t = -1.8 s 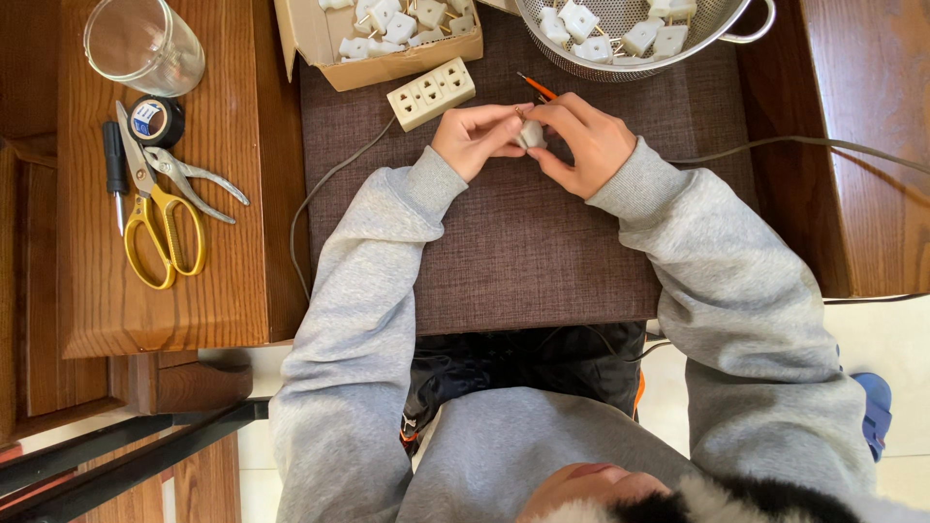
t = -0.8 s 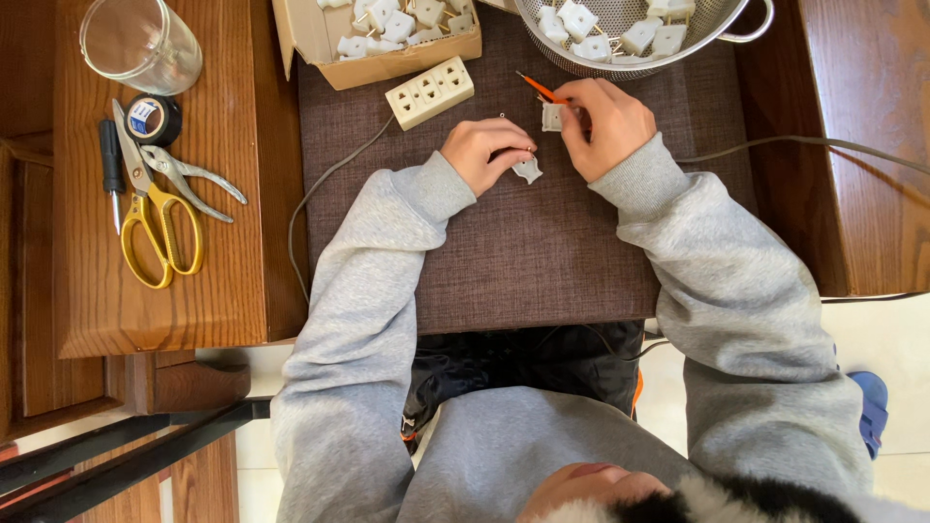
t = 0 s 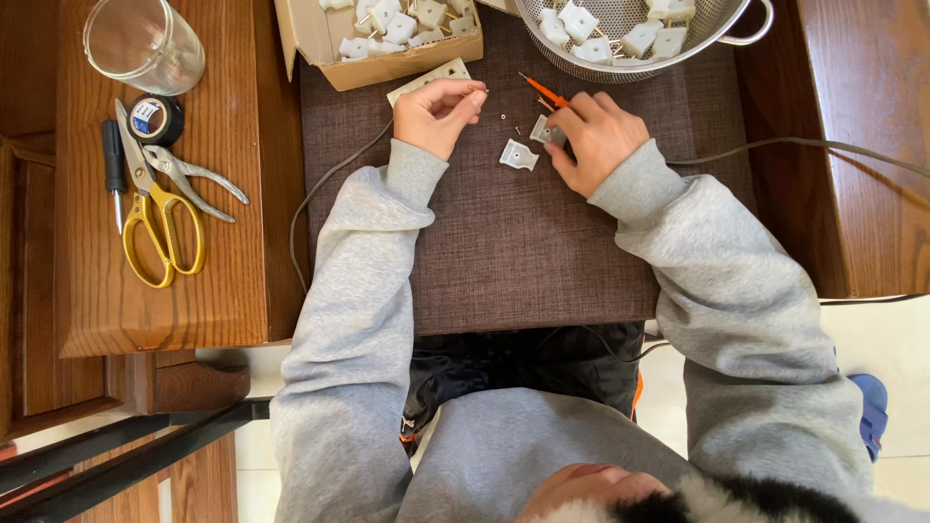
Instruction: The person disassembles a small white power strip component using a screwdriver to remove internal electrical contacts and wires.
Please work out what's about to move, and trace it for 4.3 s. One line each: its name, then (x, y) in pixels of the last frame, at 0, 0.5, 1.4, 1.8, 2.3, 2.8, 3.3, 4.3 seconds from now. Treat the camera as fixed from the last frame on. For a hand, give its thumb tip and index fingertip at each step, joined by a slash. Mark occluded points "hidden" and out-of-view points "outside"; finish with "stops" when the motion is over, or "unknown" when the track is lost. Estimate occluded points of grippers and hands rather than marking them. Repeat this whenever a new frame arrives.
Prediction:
white plug shell half: (546, 131) (506, 153) (504, 167) stops
brass plug pin: (481, 92) (490, 98) (533, 148) (535, 152) (533, 149) (523, 126) (520, 88) (530, 93)
grey power cord with stripped end: (756, 142) (756, 142) (756, 142) (756, 142) (756, 142) (738, 154) (747, 180) (748, 156)
left hand: (482, 94)/(483, 88) (495, 104)/(492, 96) (539, 159)/(537, 147) (538, 157)/(535, 146) (537, 157)/(532, 147) (526, 129)/(521, 122) (520, 91)/(523, 82) (531, 99)/(526, 68)
right hand: (549, 142)/(557, 127) (522, 165)/(516, 159) (538, 144)/(533, 151) (542, 148)/(537, 148) (538, 153)/(535, 151) (538, 133)/(536, 125) (525, 100)/(531, 91) (539, 94)/(538, 90)

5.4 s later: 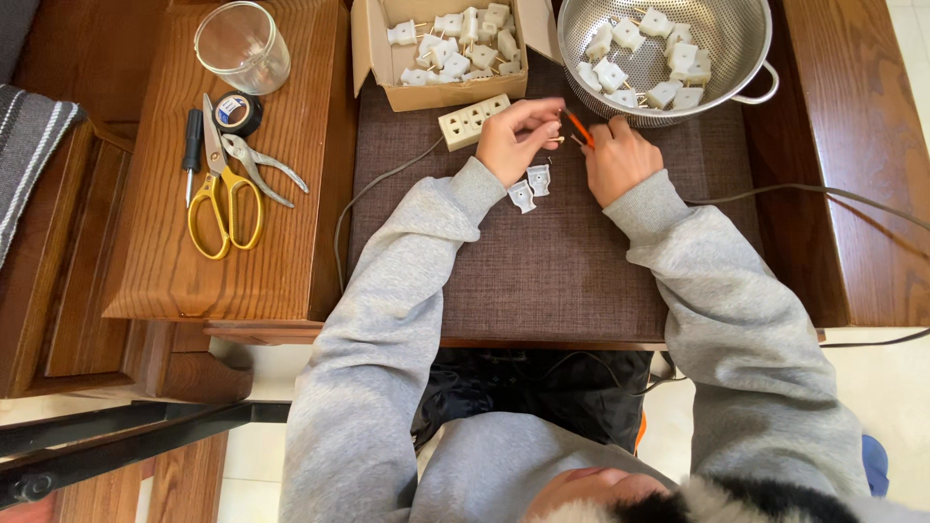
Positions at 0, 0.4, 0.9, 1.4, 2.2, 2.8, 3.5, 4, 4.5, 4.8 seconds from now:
orange screwdriver: (581, 129) (574, 115) (580, 151) (581, 147) (582, 147) (595, 142) (613, 128) (569, 113) (580, 115) (582, 114)
brass plug pin: (557, 139) (545, 126) (557, 135) (559, 131) (558, 131) (543, 139) (525, 147) stops
brass plug pin: hidden hidden hidden hidden hidden hidden (532, 100) (518, 87) stops
left hand: (557, 123)/(563, 102) (546, 113)/(551, 101) (560, 131)/(566, 119) (561, 132)/(566, 118) (557, 123)/(563, 111) (553, 142)/(560, 141) (531, 104)/(539, 85) (520, 99)/(521, 77) stops
right hand: (587, 152)/(598, 135) (581, 132)/(578, 122) (564, 146)/(568, 138) (563, 142)/(566, 137) (567, 140)/(569, 136) (584, 132)/(583, 124) (597, 121)/(606, 109) (589, 123)/(578, 105) (596, 116)/(594, 108) (601, 114)/(596, 108)

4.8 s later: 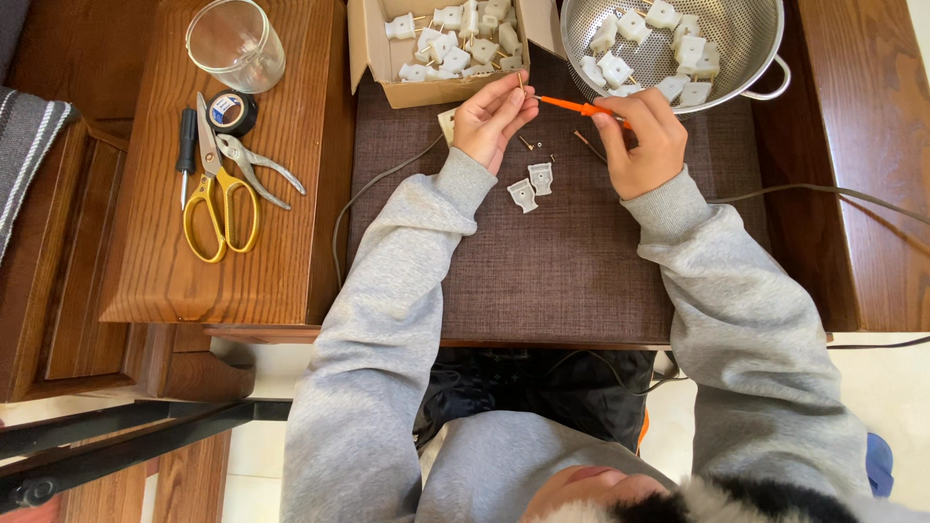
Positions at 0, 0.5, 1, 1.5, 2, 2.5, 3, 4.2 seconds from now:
right hand: (604, 109)/(599, 103) (604, 109)/(598, 110) (591, 114)/(595, 112) (598, 116)/(591, 112) (590, 122)/(584, 109) (608, 118)/(598, 108) (604, 116)/(614, 101) (614, 113)/(624, 97)

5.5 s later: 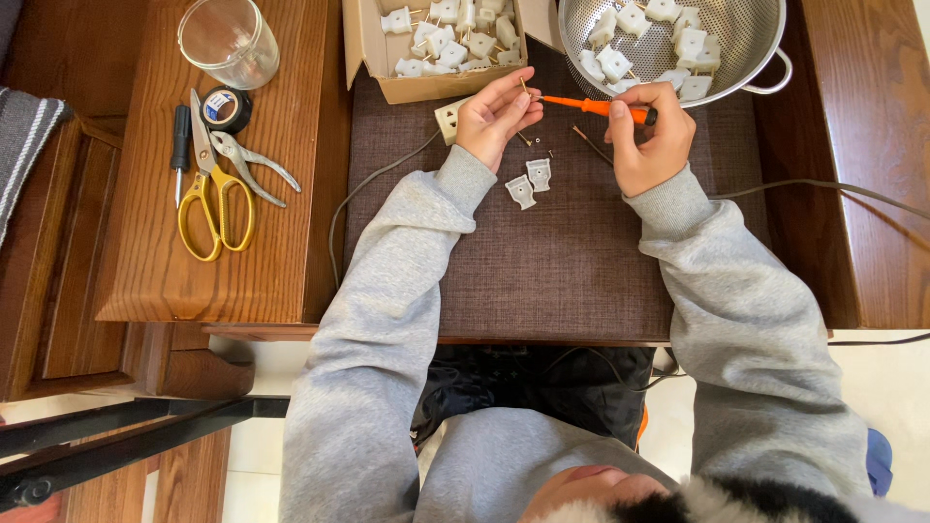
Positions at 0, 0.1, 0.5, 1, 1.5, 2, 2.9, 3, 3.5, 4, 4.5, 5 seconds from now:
orange screwdriver: (597, 108) (599, 106) (599, 106) (599, 107) (596, 108) (598, 106) (607, 105) (606, 102) (608, 102) (619, 117) hidden hidden
brass plug pin: (525, 89) (528, 90) (531, 95) (537, 97) (529, 94) (530, 92) (532, 92) (534, 90) (535, 91) (539, 92) (552, 108) (556, 112)
left hand: (528, 98)/(530, 71) (529, 98)/(530, 72) (529, 98)/(534, 76) (535, 102)/(537, 81) (528, 98)/(531, 79) (530, 99)/(532, 80) (537, 102)/(538, 79) (539, 102)/(532, 64) (539, 104)/(538, 76) (544, 107)/(542, 73) (559, 120)/(558, 96) (560, 124)/(563, 100)
right hand: (620, 99)/(622, 105) (620, 97)/(625, 102) (623, 95)/(628, 103) (619, 97)/(627, 105) (625, 95)/(618, 107) (627, 94)/(620, 90) (630, 93)/(645, 82) (625, 95)/(643, 83) (632, 93)/(640, 94) (640, 108)/(637, 104) (600, 129)/(602, 132) (564, 138)/(573, 132)

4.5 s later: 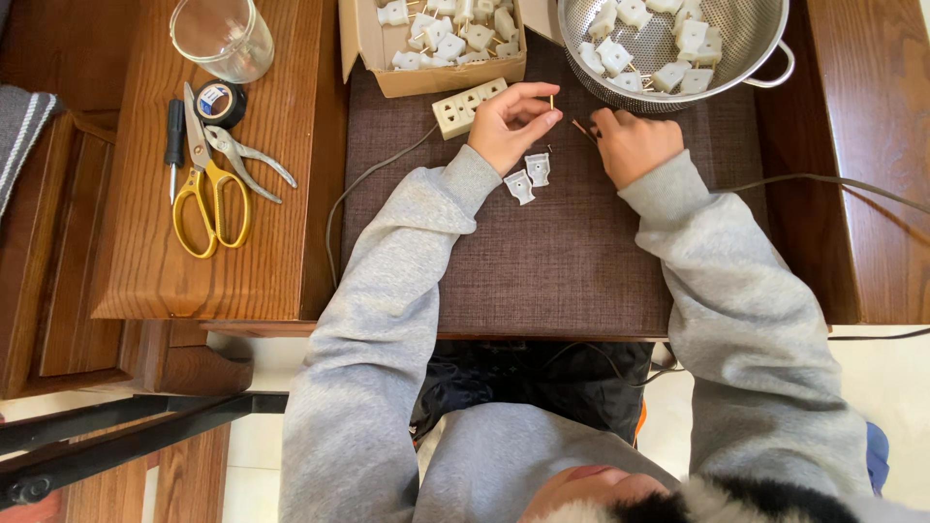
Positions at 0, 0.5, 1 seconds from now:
right hand: (601, 125)/(603, 128) (565, 134)/(574, 128) (575, 125)/(577, 125)

